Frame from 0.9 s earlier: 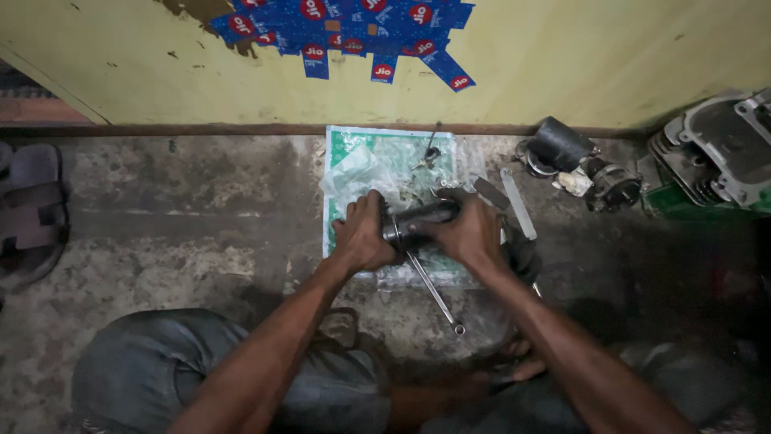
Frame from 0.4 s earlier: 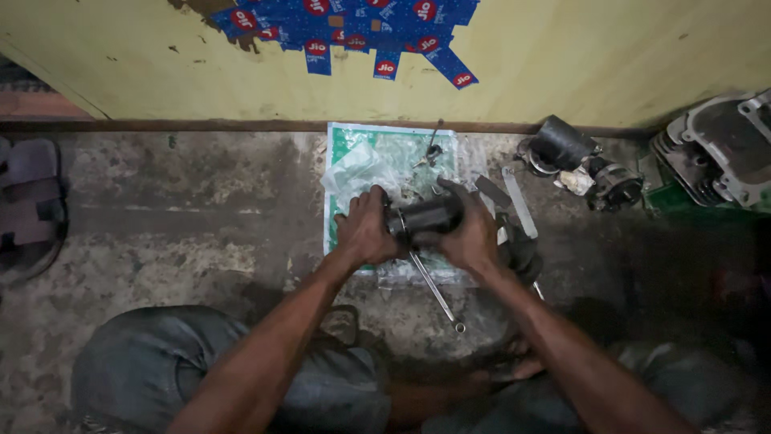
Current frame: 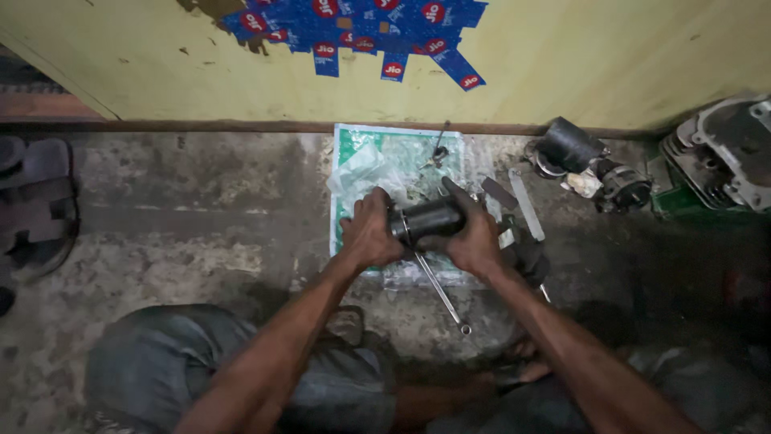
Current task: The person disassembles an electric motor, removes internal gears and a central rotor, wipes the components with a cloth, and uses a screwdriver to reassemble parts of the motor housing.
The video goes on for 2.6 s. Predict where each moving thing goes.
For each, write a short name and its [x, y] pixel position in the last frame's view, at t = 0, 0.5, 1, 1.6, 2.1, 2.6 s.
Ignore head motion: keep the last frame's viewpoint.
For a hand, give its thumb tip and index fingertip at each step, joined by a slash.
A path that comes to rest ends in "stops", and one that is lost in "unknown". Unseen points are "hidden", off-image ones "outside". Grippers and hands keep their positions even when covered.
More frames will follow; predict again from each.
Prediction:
left hand: [412, 252]/[385, 203] [410, 257]/[382, 200] [411, 247]/[381, 204] [405, 259]/[403, 209] stops
right hand: [418, 249]/[447, 182] [417, 250]/[454, 166] [419, 247]/[457, 165] [424, 258]/[434, 200] [427, 262]/[428, 212] [430, 260]/[434, 210]

